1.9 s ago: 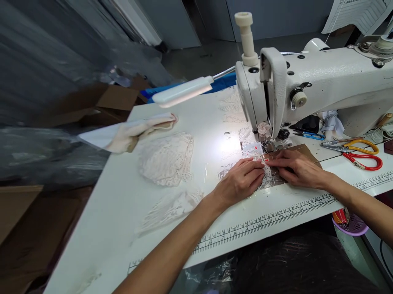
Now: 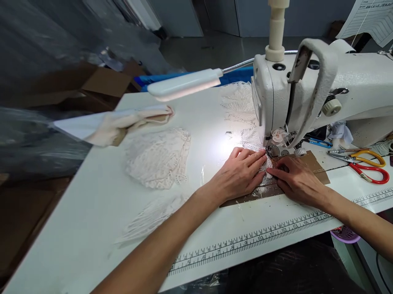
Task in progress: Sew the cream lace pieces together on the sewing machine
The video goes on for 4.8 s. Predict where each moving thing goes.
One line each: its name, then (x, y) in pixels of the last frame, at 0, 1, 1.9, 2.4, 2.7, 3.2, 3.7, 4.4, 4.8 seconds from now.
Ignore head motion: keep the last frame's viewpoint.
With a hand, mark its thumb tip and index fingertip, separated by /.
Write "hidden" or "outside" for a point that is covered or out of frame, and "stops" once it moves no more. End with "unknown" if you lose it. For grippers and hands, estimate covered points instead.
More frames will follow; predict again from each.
cream lace piece: (255, 166) (256, 161) (255, 159) (255, 159) (254, 159) (253, 158) (252, 152) (255, 151) (255, 148)
left hand: (265, 171)/(268, 159) (267, 172)/(269, 160) (266, 173)/(268, 160) (267, 174)/(268, 159) (266, 174)/(269, 159) (266, 174)/(268, 160) (264, 168)/(268, 163) (263, 161)/(266, 159) (268, 161)/(269, 162)
right hand: (279, 176)/(267, 171) (280, 176)/(268, 172) (282, 174)/(266, 170) (281, 175)/(267, 170) (280, 175)/(266, 170) (281, 175)/(267, 171) (279, 171)/(265, 163) (290, 164)/(280, 163) (288, 166)/(278, 159)

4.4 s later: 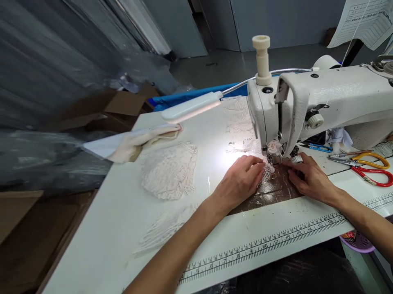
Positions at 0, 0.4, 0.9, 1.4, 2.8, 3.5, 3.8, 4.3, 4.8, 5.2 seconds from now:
cream lace piece: (255, 159) (256, 157) (255, 157) (255, 157) (255, 154) (248, 151) (249, 152) stops
blue thread snips: (317, 147) (317, 147) (317, 147) (317, 147) (317, 147) (310, 145) (301, 165) (272, 160) stops
left hand: (264, 169)/(267, 166) (269, 169)/(270, 169) (271, 168)/(269, 170) (270, 174)/(270, 170) (268, 174)/(279, 174) (270, 166)/(261, 156) (267, 165)/(262, 156) (265, 165)/(261, 150) stops
right hand: (290, 170)/(281, 170) (288, 172)/(279, 166) (288, 173)/(278, 167) (280, 172)/(269, 168) (334, 141)/(322, 140) (310, 148)/(310, 150) (303, 166)/(299, 168) (274, 162)/(279, 160) (269, 163)/(276, 164) (270, 163)/(277, 164)

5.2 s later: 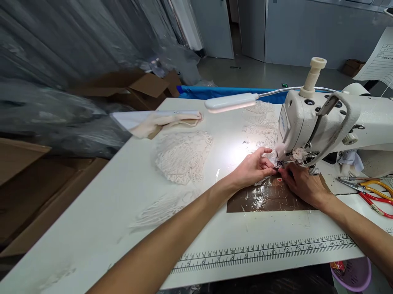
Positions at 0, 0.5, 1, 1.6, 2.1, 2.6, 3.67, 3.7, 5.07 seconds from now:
blue thread snips: (279, 169) (293, 191) (324, 168) stops
left hand: (275, 171)/(274, 154) (276, 177)/(272, 172) (280, 178)/(280, 177) (278, 175)/(278, 178) (279, 180)/(278, 181) (278, 182)/(275, 189) (277, 181)/(276, 173) (277, 181)/(276, 173) (181, 159)/(181, 159)
right hand: (280, 170)/(286, 173) (289, 190)/(293, 187) (296, 170)/(290, 172) (296, 174)/(289, 174) (292, 177)/(281, 174) (290, 182)/(279, 177) (294, 172)/(289, 177) (295, 171)/(291, 176) unknown

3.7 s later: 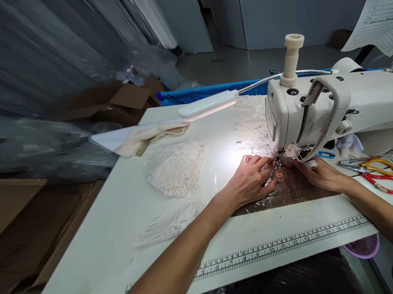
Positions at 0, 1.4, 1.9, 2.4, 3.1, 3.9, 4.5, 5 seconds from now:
cream lace piece: (171, 223) (171, 223) (180, 223) (260, 230) (268, 194) (295, 192) (305, 199) (303, 184)
left hand: (276, 177)/(275, 168) (172, 172)/(173, 171) (172, 215)/(167, 221) (249, 238)/(235, 211) (260, 174)/(258, 170) (270, 189)/(269, 181) (292, 213)/(294, 203) (288, 205)/(291, 183)

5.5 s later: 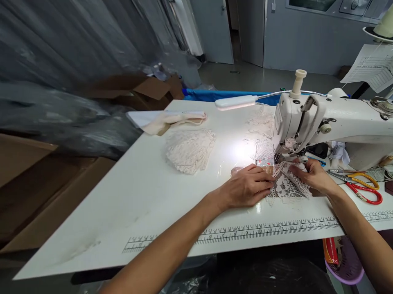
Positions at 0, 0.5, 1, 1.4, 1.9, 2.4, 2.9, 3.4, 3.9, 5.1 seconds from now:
cream lace piece: (289, 182) (250, 199) (244, 199) (256, 174) (266, 168) (264, 169) stops
left hand: (272, 189)/(276, 189) (247, 148)/(253, 164) (257, 170)/(261, 163) (268, 150)/(269, 144) (268, 177)/(265, 181) (270, 182)/(271, 181) (271, 182)/(274, 184) (273, 186)/(270, 188) (270, 183)/(272, 185) (271, 186)/(269, 189)
right hand: (287, 167)/(291, 168) (227, 185)/(232, 189) (263, 215)/(252, 210) (273, 186)/(266, 183) (291, 169)/(283, 172) (287, 187)/(273, 187) (288, 189)/(276, 189) (278, 178)/(268, 173) (292, 171)/(280, 169) (278, 174)/(272, 166)

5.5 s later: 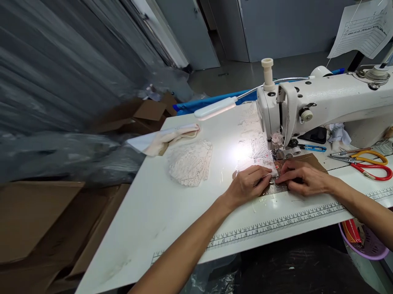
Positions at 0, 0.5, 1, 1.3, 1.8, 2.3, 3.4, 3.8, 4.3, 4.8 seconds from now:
left hand: (270, 176)/(273, 176) (273, 179)/(274, 181) (273, 179)/(274, 182) (273, 180)/(274, 182) (272, 180)/(276, 181) (276, 187)/(275, 177) (274, 188)/(274, 169) (275, 183)/(274, 168) (275, 174)/(273, 160) (273, 172)/(273, 164)
right hand: (288, 182)/(276, 187) (287, 176)/(272, 176) (282, 174)/(272, 169) (282, 173)/(271, 169) (286, 180)/(273, 181) (286, 182)/(273, 180) (286, 181)/(274, 181) (286, 181)/(273, 181) (283, 174)/(271, 172) (283, 175)/(273, 176)

